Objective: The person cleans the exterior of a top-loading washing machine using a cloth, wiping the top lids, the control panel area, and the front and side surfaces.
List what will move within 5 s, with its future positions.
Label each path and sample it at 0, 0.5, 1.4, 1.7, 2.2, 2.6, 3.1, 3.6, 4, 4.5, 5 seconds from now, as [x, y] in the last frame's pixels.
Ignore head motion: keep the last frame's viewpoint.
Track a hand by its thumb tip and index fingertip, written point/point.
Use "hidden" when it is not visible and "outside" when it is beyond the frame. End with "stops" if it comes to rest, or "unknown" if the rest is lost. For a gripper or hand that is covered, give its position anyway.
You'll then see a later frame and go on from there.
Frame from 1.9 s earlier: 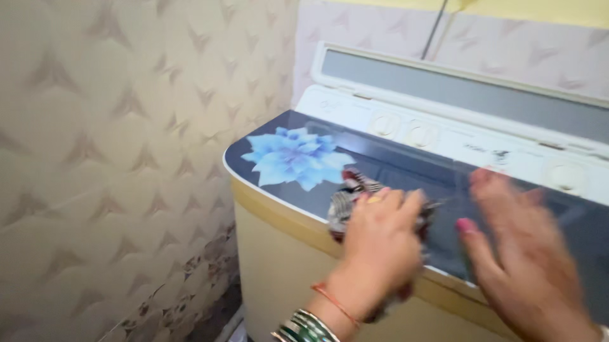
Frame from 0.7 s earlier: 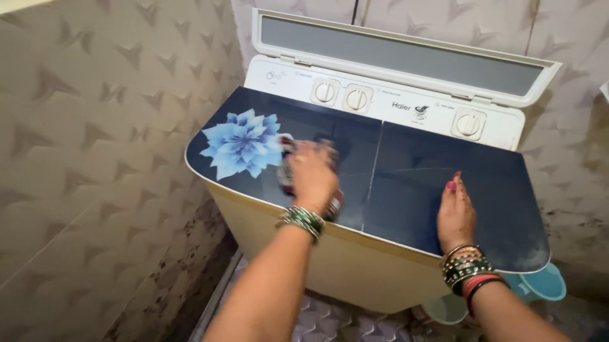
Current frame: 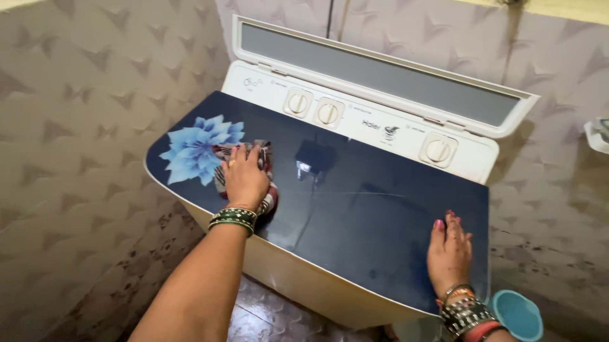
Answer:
patterned maroon and grey cloth: [247, 171] [403, 215] [410, 203] [268, 139] [368, 172] [281, 169] [355, 189] [230, 131] [373, 159] [320, 156] [244, 151]
left hand: [268, 169]/[261, 148] [404, 251]/[425, 213] [414, 226]/[431, 202] [277, 145]/[275, 126] [381, 192]/[390, 170] [284, 164]/[291, 163] [362, 223]/[374, 202] [243, 129]/[238, 113] [384, 179]/[397, 162] [320, 182]/[332, 151] [254, 161]/[258, 139]
right hand: [438, 223]/[449, 213] [459, 232]/[469, 218] [460, 223]/[472, 214] [450, 223]/[463, 215] [454, 219]/[467, 212] [432, 203]/[452, 195] [425, 203]/[433, 192] [430, 206]/[438, 194] [438, 207]/[463, 190] [437, 206]/[456, 193] [436, 202]/[456, 189]

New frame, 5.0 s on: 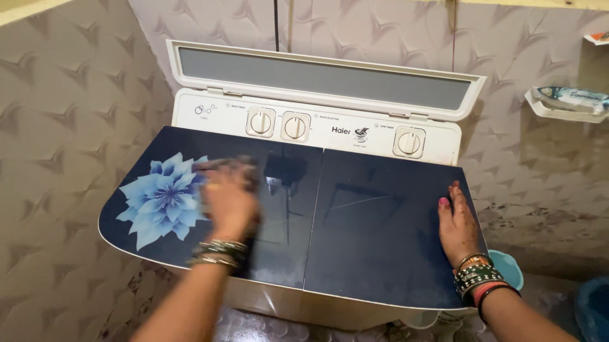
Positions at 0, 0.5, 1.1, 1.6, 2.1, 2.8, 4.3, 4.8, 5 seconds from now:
patterned maroon and grey cloth: [233, 185] [358, 215] [318, 185] [293, 163] [360, 157] [261, 120] [384, 122] [359, 116] [392, 129]
left hand: [246, 194]/[245, 169] [347, 253]/[368, 219] [332, 198]/[337, 181] [299, 175]/[293, 155] [371, 171]/[372, 151] [276, 128]/[269, 115] [380, 143]/[396, 127] [370, 131]/[372, 117] [391, 149]/[403, 138]
right hand: [443, 200]/[457, 182] [446, 203]/[458, 190] [450, 202]/[459, 186] [432, 189]/[439, 173] [423, 192]/[432, 174] [420, 191]/[434, 171] [412, 133]/[417, 111] [414, 131]/[423, 109] [420, 128]/[431, 107]

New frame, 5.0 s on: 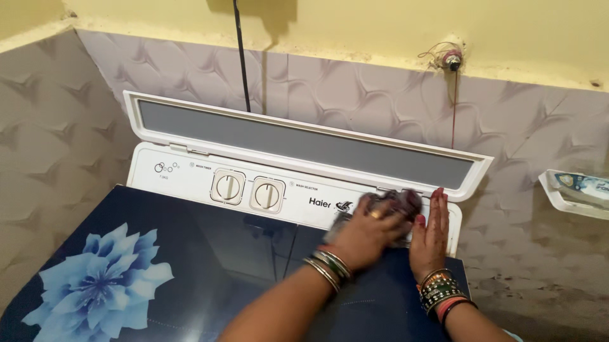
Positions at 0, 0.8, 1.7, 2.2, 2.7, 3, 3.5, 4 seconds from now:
patterned maroon and grey cloth: [385, 212] [377, 208] [159, 172] [202, 162] [215, 156] [347, 174] [277, 164] [337, 179]
left hand: [382, 239]/[398, 225] [381, 236]/[392, 228] [192, 181]/[182, 165] [222, 189]/[215, 154] [246, 165]/[220, 144] [357, 192]/[365, 164] [305, 170]/[307, 156] [346, 192]/[362, 180]
right hand: [420, 216]/[435, 191] [423, 216]/[441, 192] [279, 210]/[277, 177] [280, 207]/[281, 167] [297, 200]/[306, 163] [375, 193]/[399, 163] [392, 203]/[426, 171] [398, 205]/[451, 180]

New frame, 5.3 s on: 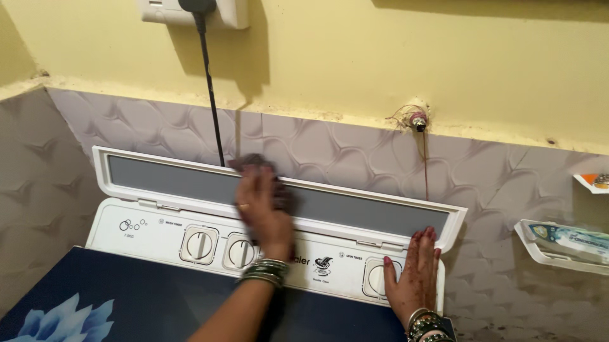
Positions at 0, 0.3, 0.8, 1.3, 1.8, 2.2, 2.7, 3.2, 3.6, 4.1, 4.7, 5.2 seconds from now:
patterned maroon and grey cloth: [264, 185] [395, 221] [243, 179] [388, 216] [196, 197] [317, 232] [162, 190] [237, 198] [175, 187] [199, 190] [260, 212] [174, 168]
left hand: [272, 219]/[270, 173] [398, 243]/[429, 217] [246, 190]/[254, 164] [389, 241]/[410, 216] [209, 205]/[196, 186] [329, 247]/[339, 218] [177, 199]/[160, 181] [229, 211]/[248, 188] [176, 189]/[170, 163] [200, 194]/[209, 183] [265, 223]/[273, 193] [191, 190]/[166, 149]
right hand: [386, 258]/[420, 230] [384, 264]/[417, 228] [383, 257]/[416, 229] [382, 261]/[413, 228] [382, 255]/[414, 227] [338, 253]/[359, 221] [292, 254]/[304, 217] stops

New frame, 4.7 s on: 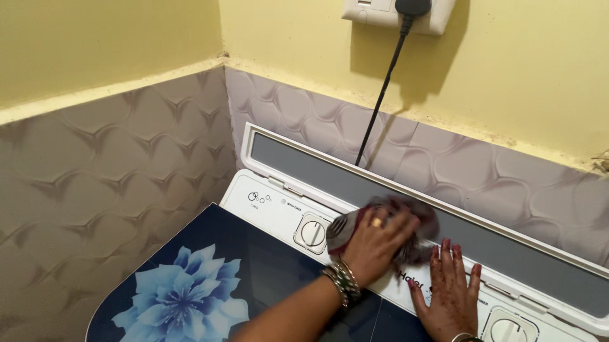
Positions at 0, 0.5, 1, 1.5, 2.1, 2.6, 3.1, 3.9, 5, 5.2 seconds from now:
patterned maroon and grey cloth: [385, 228] [313, 163] [333, 183] [399, 233] [320, 209] [337, 212] [517, 318] [557, 322] [332, 285] [389, 312]
left hand: [387, 240]/[405, 212] [321, 188]/[312, 145] [328, 196]/[341, 174] [398, 248]/[404, 213] [335, 229]/[321, 203] [349, 230]/[339, 201] outside/[565, 334] outside [369, 294]/[375, 281] [431, 314]/[434, 303]
right hand: [410, 280]/[438, 244] [412, 278]/[439, 242] [409, 276]/[437, 242] [412, 286]/[438, 248] [407, 280]/[434, 244] outside/[558, 310] outside/[597, 334] outside outside/[582, 332] outside/[585, 331]

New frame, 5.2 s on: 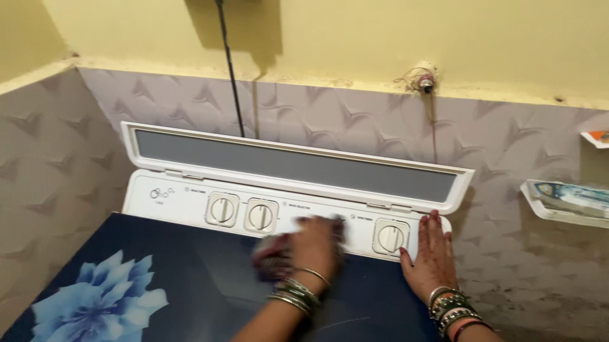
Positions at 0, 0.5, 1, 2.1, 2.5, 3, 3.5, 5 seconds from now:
patterned maroon and grey cloth: [295, 249] [366, 248] [242, 215] [223, 210] [223, 182] [203, 161] [329, 179] [259, 233]
hinged washing machine control panel cover: [297, 166] [297, 166] [297, 166] [297, 166] [297, 166] [297, 166] [297, 166] [270, 220]
left hand: [326, 239]/[328, 230] [391, 260]/[403, 247] [255, 220]/[251, 204] [223, 226]/[229, 204] [236, 187]/[234, 163] [214, 164]/[200, 147] [328, 178]/[337, 160] [243, 227]/[238, 210]
right hand: [402, 249]/[425, 213] [423, 252]/[423, 214] [400, 250]/[416, 218] [284, 246]/[283, 211] [281, 243]/[280, 207] [282, 244]/[282, 207] [280, 249]/[282, 219] [387, 234]/[370, 235]

